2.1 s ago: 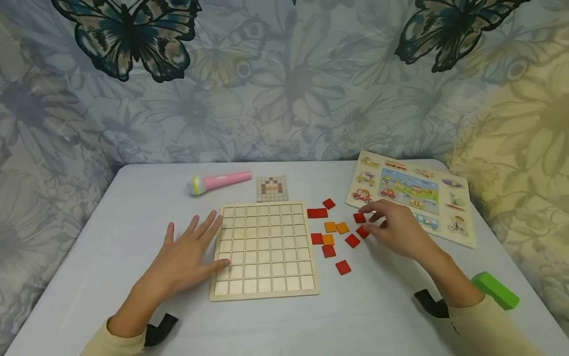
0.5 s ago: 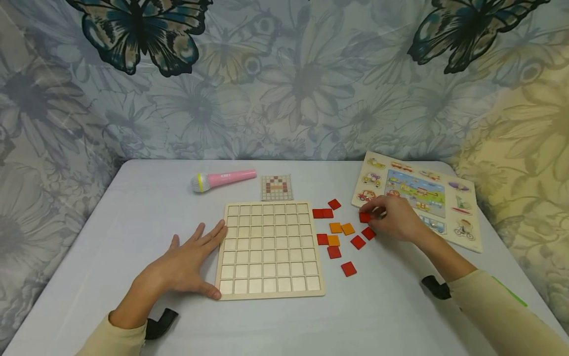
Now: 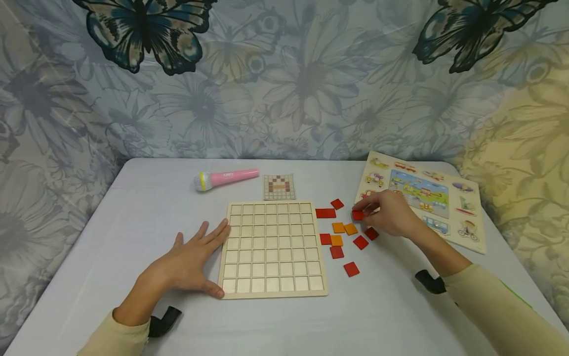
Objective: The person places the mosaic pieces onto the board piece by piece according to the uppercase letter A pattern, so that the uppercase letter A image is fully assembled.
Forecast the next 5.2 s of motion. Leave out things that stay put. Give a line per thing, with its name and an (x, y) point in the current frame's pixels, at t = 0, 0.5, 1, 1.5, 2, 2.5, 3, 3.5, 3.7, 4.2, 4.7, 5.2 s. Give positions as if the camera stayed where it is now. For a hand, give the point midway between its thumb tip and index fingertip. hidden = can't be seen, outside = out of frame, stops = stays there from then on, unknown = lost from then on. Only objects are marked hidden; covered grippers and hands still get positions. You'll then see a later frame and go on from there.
red square mosaic tile: (357, 215) (339, 211) (320, 209) (301, 206) (284, 206) (274, 207) stops
right hand: (366, 216) (345, 213) (329, 209) (309, 206) (293, 207) (281, 208) (279, 208) (280, 209) (280, 210) (280, 210) (287, 205) (306, 203)

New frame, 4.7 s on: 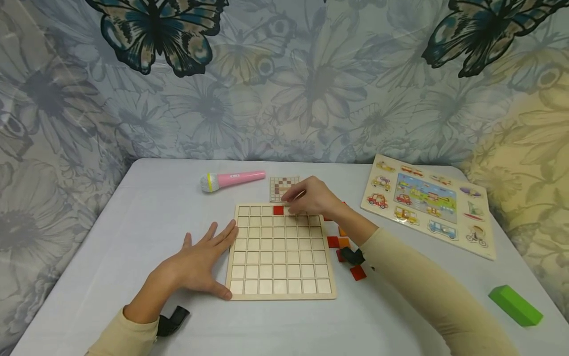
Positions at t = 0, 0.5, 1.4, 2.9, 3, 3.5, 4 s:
right hand: (294, 207) (312, 205) (350, 205) (352, 207) (352, 207) (349, 207) (344, 209)

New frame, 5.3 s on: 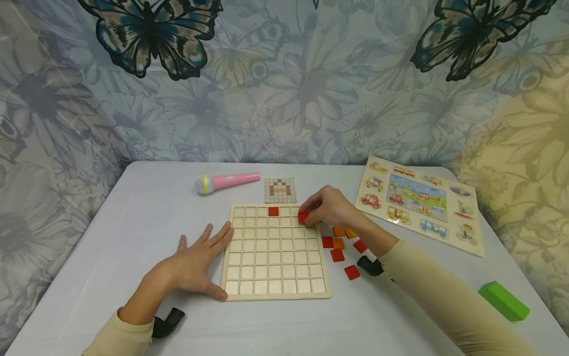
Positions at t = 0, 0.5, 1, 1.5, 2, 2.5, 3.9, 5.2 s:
red square mosaic tile: (303, 217) (290, 219) (288, 221) stops
right hand: (310, 219) (298, 222) (296, 223) (293, 224) (293, 224) (293, 224) (333, 210) (342, 217)

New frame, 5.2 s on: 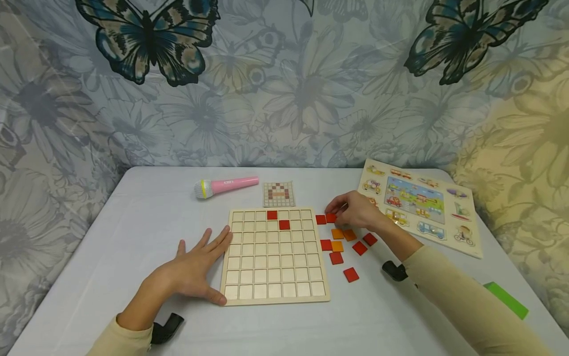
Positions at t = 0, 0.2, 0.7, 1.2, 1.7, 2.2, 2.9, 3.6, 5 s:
red square mosaic tile: (331, 218) (331, 218) (332, 217) (327, 215) (320, 215) (307, 216) (290, 219) (276, 223) (261, 224)
right hand: (340, 220) (339, 219) (340, 218) (336, 217) (329, 217) (317, 218) (300, 221) (284, 224) (269, 227)

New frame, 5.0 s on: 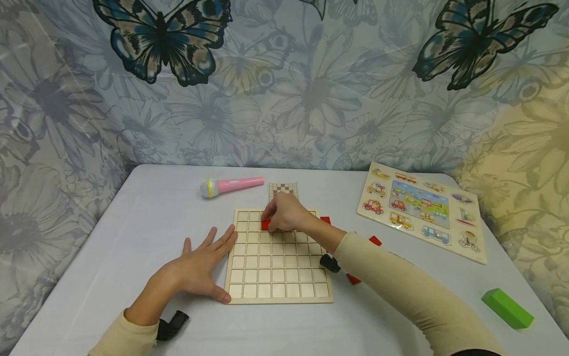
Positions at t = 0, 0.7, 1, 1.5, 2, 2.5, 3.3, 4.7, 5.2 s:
red square mosaic tile: (325, 220) (325, 220) (325, 220) (325, 220) (325, 220) (325, 220) (326, 220) (322, 223) (317, 228)
right hand: (274, 228) (274, 227) (277, 224) (295, 217) (319, 216) (334, 220) (335, 223) (330, 225) (325, 229)

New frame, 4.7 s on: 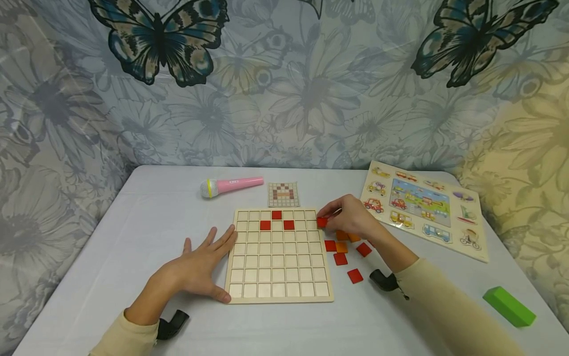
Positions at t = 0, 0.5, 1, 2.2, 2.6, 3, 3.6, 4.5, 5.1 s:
red square mosaic tile: (322, 222) (316, 227) (310, 232) (301, 235) stops
right hand: (330, 224) (325, 229) (318, 235) (310, 238) (309, 239) (309, 239) (315, 233) (336, 237) (339, 247)

